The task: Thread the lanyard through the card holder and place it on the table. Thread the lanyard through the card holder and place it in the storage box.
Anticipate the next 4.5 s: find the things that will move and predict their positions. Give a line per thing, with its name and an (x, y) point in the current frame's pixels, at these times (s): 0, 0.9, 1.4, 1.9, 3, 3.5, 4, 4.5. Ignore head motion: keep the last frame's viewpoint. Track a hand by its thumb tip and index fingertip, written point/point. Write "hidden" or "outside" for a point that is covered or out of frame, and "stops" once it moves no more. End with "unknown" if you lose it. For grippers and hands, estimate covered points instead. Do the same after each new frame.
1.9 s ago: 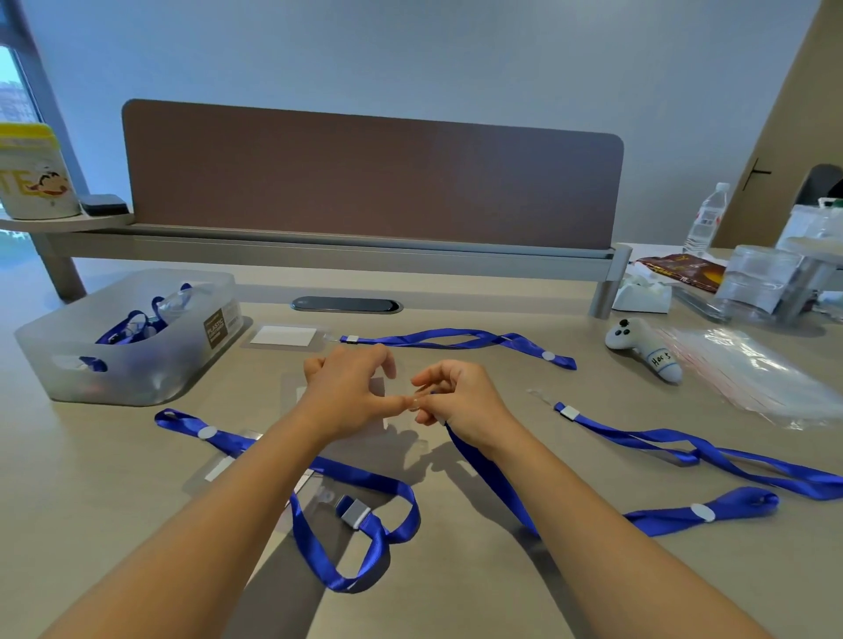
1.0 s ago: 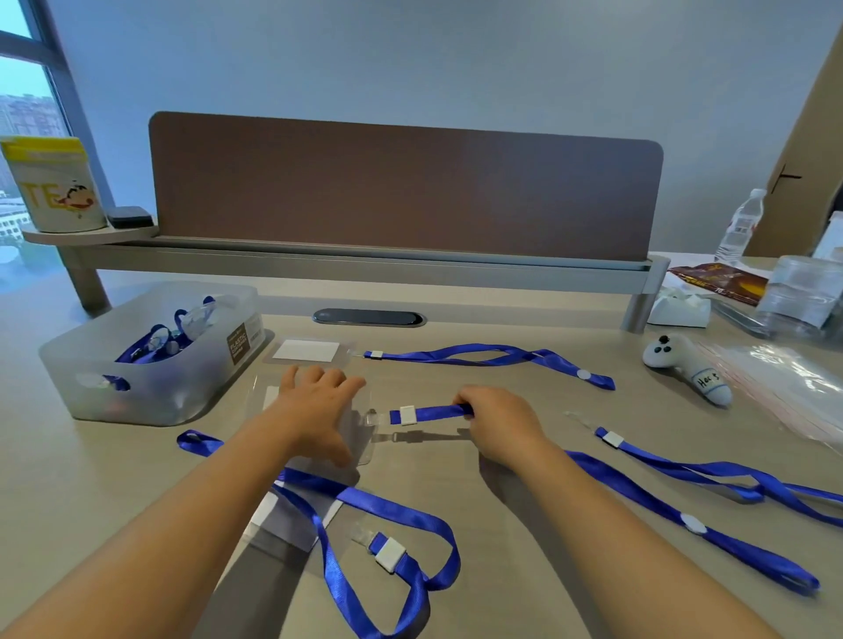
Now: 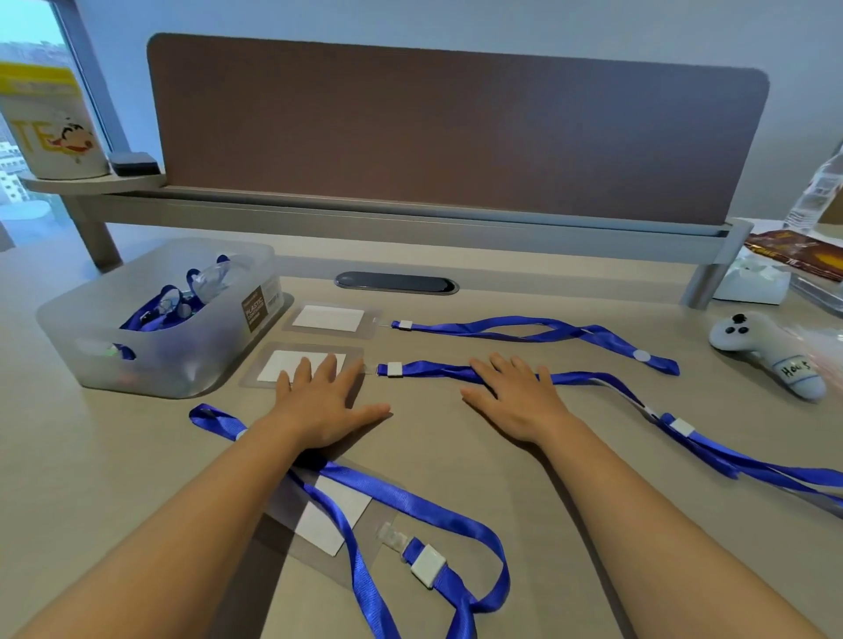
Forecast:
blue lanyard with white buckle: (375, 490) (344, 483) (367, 492) (373, 508) (434, 611) (435, 560) (434, 565) (423, 573)
clear card holder: (327, 511) (310, 508) (331, 514) (315, 485) (347, 454) (294, 449) (310, 442) (298, 473)
left hand: (387, 403)/(363, 352) (315, 520)/(300, 438) (359, 550)/(360, 447) (360, 483)/(358, 423) (368, 399)/(347, 349) (333, 350)/(326, 300) (383, 418)/(360, 353) (357, 393)/(339, 399)
right hand: (461, 386)/(469, 354) (349, 508)/(368, 463) (382, 474)/(387, 447) (375, 467)/(373, 469) (413, 371)/(392, 363) (385, 361)/(379, 372) (374, 376)/(364, 386) (357, 381)/(337, 398)

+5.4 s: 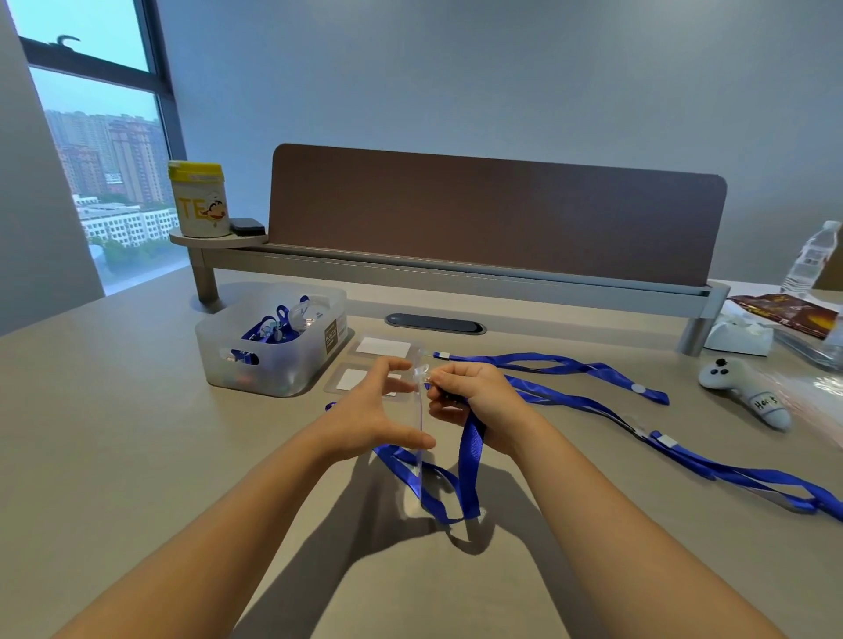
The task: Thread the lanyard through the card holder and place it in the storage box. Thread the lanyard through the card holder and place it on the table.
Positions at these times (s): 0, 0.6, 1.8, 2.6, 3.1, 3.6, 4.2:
blue lanyard with white buckle: (464, 498) (470, 500) (389, 421) (314, 304) (293, 347) (269, 328) (269, 328)
clear card holder: (411, 415) (395, 397) (298, 462) (232, 324) (213, 316) (382, 373) (572, 421)
blue lanyard with black-and-white buckle: (757, 481) (757, 481) (757, 481) (757, 481) (757, 481) (757, 481) outside
left hand: (440, 437)/(417, 364) (427, 427)/(408, 343) (332, 477)/(310, 399) (270, 337)/(238, 274) (251, 327)/(220, 270) (419, 399)/(394, 321) (608, 456)/(586, 386)
right hand: (428, 372)/(418, 381) (432, 370)/(423, 380) (384, 451)/(396, 442) (289, 254)/(290, 248) (278, 322)/(284, 314) (435, 349)/(438, 332) (657, 418)/(673, 433)

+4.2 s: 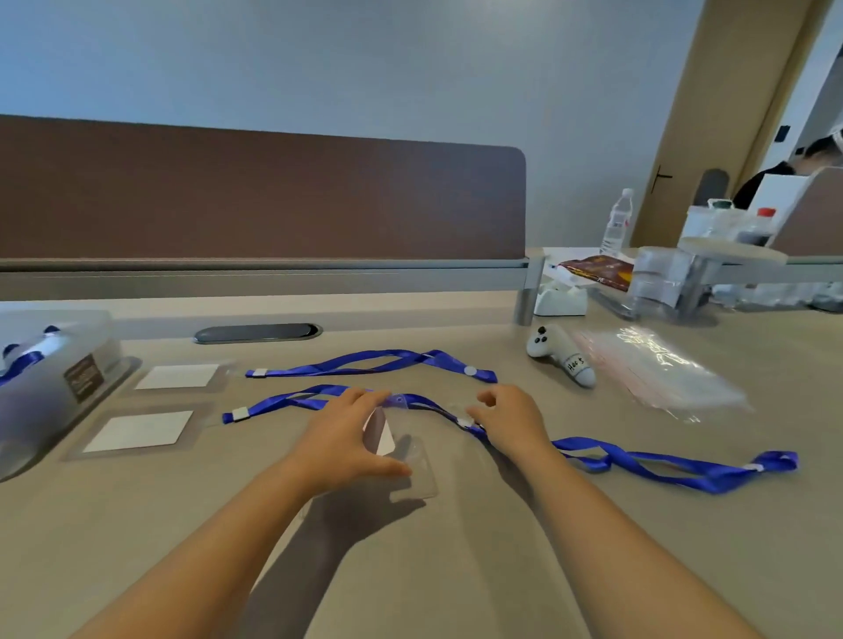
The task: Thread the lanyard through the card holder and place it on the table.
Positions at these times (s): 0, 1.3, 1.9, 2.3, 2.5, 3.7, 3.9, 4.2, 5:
clear card holder: (381, 432) (263, 479) (261, 485) (237, 481) (227, 485) (186, 501) (180, 516) (182, 514) (181, 506)
blue lanyard with black-and-white buckle: (639, 462) (570, 531) (526, 531) (481, 541) (477, 536) (454, 533) (452, 535) (452, 530) (455, 518)
left hand: (415, 467)/(397, 388) (315, 533)/(301, 406) (295, 518)/(292, 413) (280, 518)/(268, 398) (272, 525)/(261, 403) (247, 515)/(228, 400) (229, 451)/(227, 414) (231, 456)/(222, 432) (243, 530)/(227, 438)
right hand: (473, 406)/(483, 422) (342, 451)/(334, 449) (310, 454)/(290, 459) (274, 456)/(273, 438) (273, 457)/(260, 449) (234, 473)/(232, 488) (223, 474)/(216, 489) (228, 480)/(210, 497) (233, 481)/(227, 478)

